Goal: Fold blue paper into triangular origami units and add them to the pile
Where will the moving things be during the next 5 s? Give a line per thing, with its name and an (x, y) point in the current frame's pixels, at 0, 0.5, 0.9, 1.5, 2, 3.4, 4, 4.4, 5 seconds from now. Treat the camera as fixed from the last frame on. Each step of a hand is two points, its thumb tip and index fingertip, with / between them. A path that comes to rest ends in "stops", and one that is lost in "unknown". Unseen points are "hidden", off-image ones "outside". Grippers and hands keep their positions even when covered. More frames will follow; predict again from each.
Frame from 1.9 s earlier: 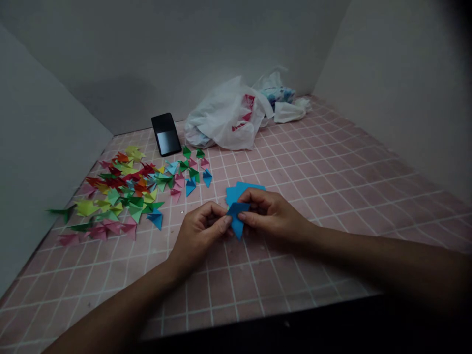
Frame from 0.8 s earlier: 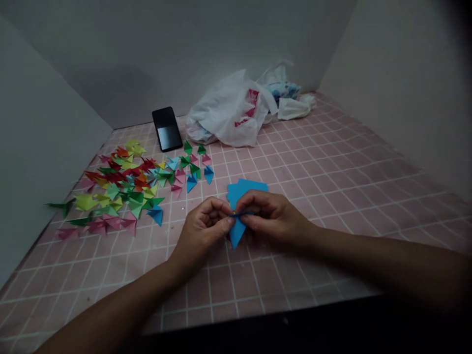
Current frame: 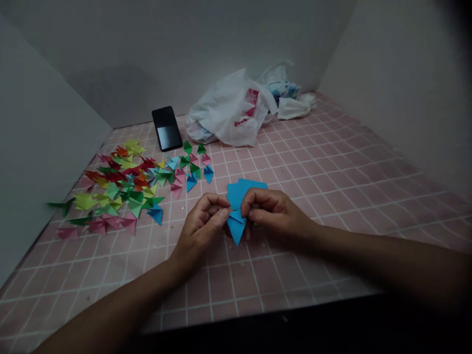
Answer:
folded blue origami paper: (237, 224) (237, 220) (235, 219) (238, 216) (237, 214) stops
left hand: (228, 210)/(228, 207) (236, 214)/(233, 207) (233, 207)/(233, 217) (232, 208)/(228, 220) (233, 207)/(223, 220) (236, 208)/(230, 218) (234, 210)/(229, 217) (234, 211)/(229, 216) (235, 211)/(226, 213)
right hand: (243, 216)/(245, 216) (242, 213)/(242, 206) (241, 208)/(245, 214) (237, 208)/(242, 214) (236, 216)/(245, 222) (235, 211)/(247, 216) (235, 212)/(247, 219) (236, 210)/(245, 219) (235, 213)/(242, 216)

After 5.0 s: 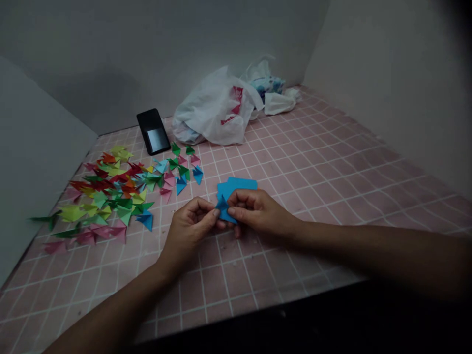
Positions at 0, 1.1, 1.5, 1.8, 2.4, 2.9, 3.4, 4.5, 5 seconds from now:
folded blue origami paper: (224, 211) (225, 223) (230, 225) (230, 223) (229, 215) (229, 215) (227, 215) (225, 209) (222, 208)
left hand: (223, 211)/(215, 214) (221, 211)/(218, 218) (230, 216)/(228, 222) (228, 214)/(227, 218) (220, 206)/(224, 216) (225, 213)/(224, 225) (222, 211)/(222, 224) stops
right hand: (224, 213)/(230, 215) (223, 213)/(230, 219) (227, 206)/(232, 214) (228, 205)/(233, 211) (229, 203)/(235, 210) (227, 198)/(239, 214) (226, 197)/(237, 213) (229, 188)/(235, 203) (223, 211)/(230, 215)

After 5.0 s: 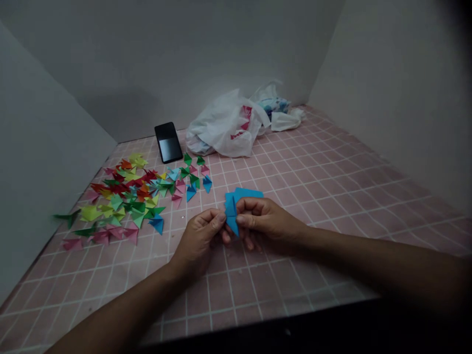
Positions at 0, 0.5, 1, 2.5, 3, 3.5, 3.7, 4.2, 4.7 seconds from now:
folded blue origami paper: (232, 215) (233, 219) (237, 219) (243, 226) (240, 233) (243, 232) (242, 232) (241, 235) (239, 229)
left hand: (231, 213)/(228, 229) (232, 216)/(229, 231) (231, 219)/(230, 225) (230, 234)/(229, 247) (233, 218)/(233, 231) (236, 220)/(230, 234) (238, 221)/(232, 234) (238, 223)/(227, 234) (235, 219)/(228, 230)
right hand: (233, 218)/(239, 223) (234, 222)/(237, 224) (237, 223)/(242, 227) (253, 222)/(248, 233) (241, 231)/(239, 240) (243, 226)/(238, 231) (242, 228)/(239, 234) (237, 234)/(232, 238) (245, 220)/(236, 217)

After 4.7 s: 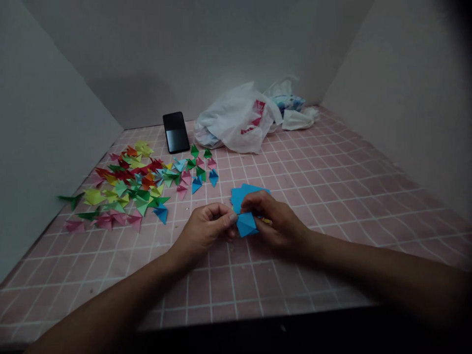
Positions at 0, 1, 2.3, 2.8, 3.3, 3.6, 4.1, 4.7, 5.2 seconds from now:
folded blue origami paper: (246, 224) (239, 206) (238, 208) (237, 207) (237, 209) (237, 209) (238, 211) (237, 214) (237, 216)
left hand: (243, 214)/(234, 224) (231, 205)/(226, 211) (236, 211)/(231, 209) (235, 211)/(227, 211) (235, 212)/(227, 213) (237, 215)/(234, 214) (239, 217)/(234, 217) (240, 217)/(235, 229) (243, 221)/(237, 229)
right hand: (252, 216)/(244, 212) (245, 217)/(249, 201) (246, 212)/(249, 214) (245, 206)/(248, 202) (245, 205)/(248, 210) (246, 204)/(250, 213) (247, 208)/(250, 214) (246, 213)/(247, 217) (245, 215)/(246, 218)

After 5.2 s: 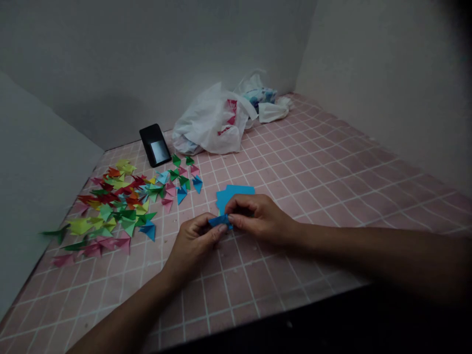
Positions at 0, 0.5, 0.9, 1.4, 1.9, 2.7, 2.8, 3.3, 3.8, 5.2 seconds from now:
left hand: (227, 226)/(222, 234) (226, 228)/(219, 236) (222, 221)/(222, 228) (223, 224)/(222, 227) (219, 220)/(216, 224) (222, 221)/(218, 224) (222, 221)/(219, 224) (218, 220)/(221, 227) (224, 224)/(224, 229) (221, 221)/(218, 224)
right hand: (227, 219)/(229, 223) (224, 223)/(228, 225) (226, 219)/(231, 222) (227, 221)/(231, 223) (227, 218)/(232, 222) (226, 215)/(230, 225) (225, 216)/(229, 225) (228, 220)/(230, 225) (226, 222)/(232, 226) (218, 230)/(232, 232)

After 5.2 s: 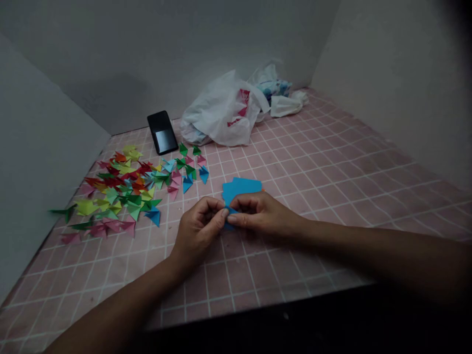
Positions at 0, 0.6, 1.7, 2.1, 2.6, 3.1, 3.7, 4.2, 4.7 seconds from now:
folded blue origami paper: (229, 216) (227, 212) (226, 205) (230, 214) (230, 210) (232, 211) (228, 203) (226, 200) (224, 206)
left hand: (228, 211)/(224, 214) (223, 206)/(218, 211) (224, 208)/(219, 215) (228, 211)/(223, 220) (231, 213)/(228, 219) (232, 213)/(224, 224) (223, 203)/(222, 216) (226, 207)/(223, 211) (224, 206)/(218, 208)
right hand: (224, 219)/(238, 223) (223, 222)/(235, 225) (231, 207)/(238, 212) (231, 208)/(237, 214) (231, 207)/(239, 214) (230, 207)/(241, 215) (230, 203)/(241, 214) (231, 210)/(241, 214) (230, 207)/(234, 212)

